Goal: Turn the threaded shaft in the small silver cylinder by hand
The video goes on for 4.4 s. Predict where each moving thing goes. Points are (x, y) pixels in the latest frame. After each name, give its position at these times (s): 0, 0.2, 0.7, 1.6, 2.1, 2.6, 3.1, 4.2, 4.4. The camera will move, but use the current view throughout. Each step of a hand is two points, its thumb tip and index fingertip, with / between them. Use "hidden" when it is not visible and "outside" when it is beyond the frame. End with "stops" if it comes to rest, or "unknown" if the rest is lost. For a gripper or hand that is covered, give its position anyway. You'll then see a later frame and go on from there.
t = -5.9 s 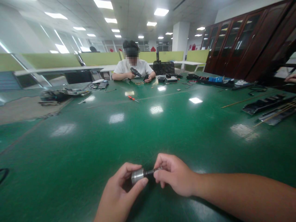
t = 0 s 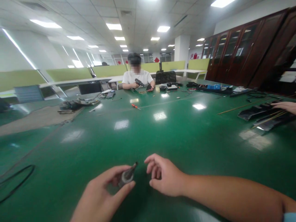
small silver cylinder with dark threaded shaft: (129, 175) (141, 174) (144, 177) (144, 176) (144, 176) (143, 176) (142, 176) stops
left hand: (135, 183)/(129, 174) (145, 176)/(146, 169) (144, 181)/(143, 176) (145, 180)/(143, 174) (144, 180)/(143, 173) (143, 179)/(142, 172) stops
right hand: (151, 188)/(145, 166) (153, 181)/(149, 158) (152, 183)/(148, 175) (149, 181)/(148, 177) (149, 180)/(150, 177) (149, 180)/(151, 177) stops

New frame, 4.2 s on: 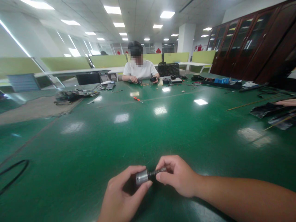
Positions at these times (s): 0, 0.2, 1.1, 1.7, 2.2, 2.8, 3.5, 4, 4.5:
small silver cylinder with dark threaded shaft: (147, 176) (147, 175) (145, 176) (144, 176) (143, 175) (143, 175) stops
left hand: (148, 180)/(146, 172) (148, 179)/(145, 172) (147, 178)/(145, 171) (146, 179)/(144, 171) (146, 179)/(143, 172) (145, 179)/(142, 171) (145, 179)/(141, 171) (144, 179)/(141, 170) (143, 178)/(139, 169)

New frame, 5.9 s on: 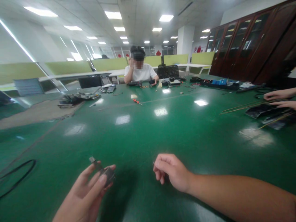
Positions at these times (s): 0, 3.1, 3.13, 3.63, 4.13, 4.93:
small silver cylinder with dark threaded shaft: (105, 173) hidden hidden hidden hidden (144, 180)
right hand: (154, 164)/(156, 172) outside outside outside (149, 191)/(143, 165) (153, 186)/(148, 178)

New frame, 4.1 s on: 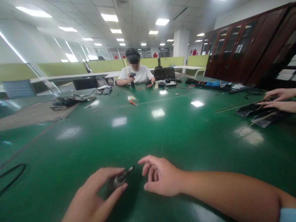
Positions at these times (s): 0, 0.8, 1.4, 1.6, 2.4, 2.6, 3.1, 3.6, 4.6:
right hand: (144, 192)/(137, 166) (148, 186)/(143, 178) (143, 185)/(142, 180) (143, 183)/(142, 180) (143, 184)/(143, 179) stops

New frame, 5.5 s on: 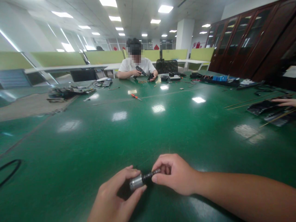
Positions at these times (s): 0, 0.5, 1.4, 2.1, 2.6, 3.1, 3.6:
small silver cylinder with dark threaded shaft: (141, 180) (141, 181) (140, 180) (140, 180) (139, 180) (138, 179) (135, 178)
right hand: (152, 181)/(153, 177) (152, 181)/(153, 178) (152, 181)/(154, 177) (152, 181)/(154, 178) (153, 179)/(155, 177) (152, 176)/(156, 174) (153, 174)/(157, 172)

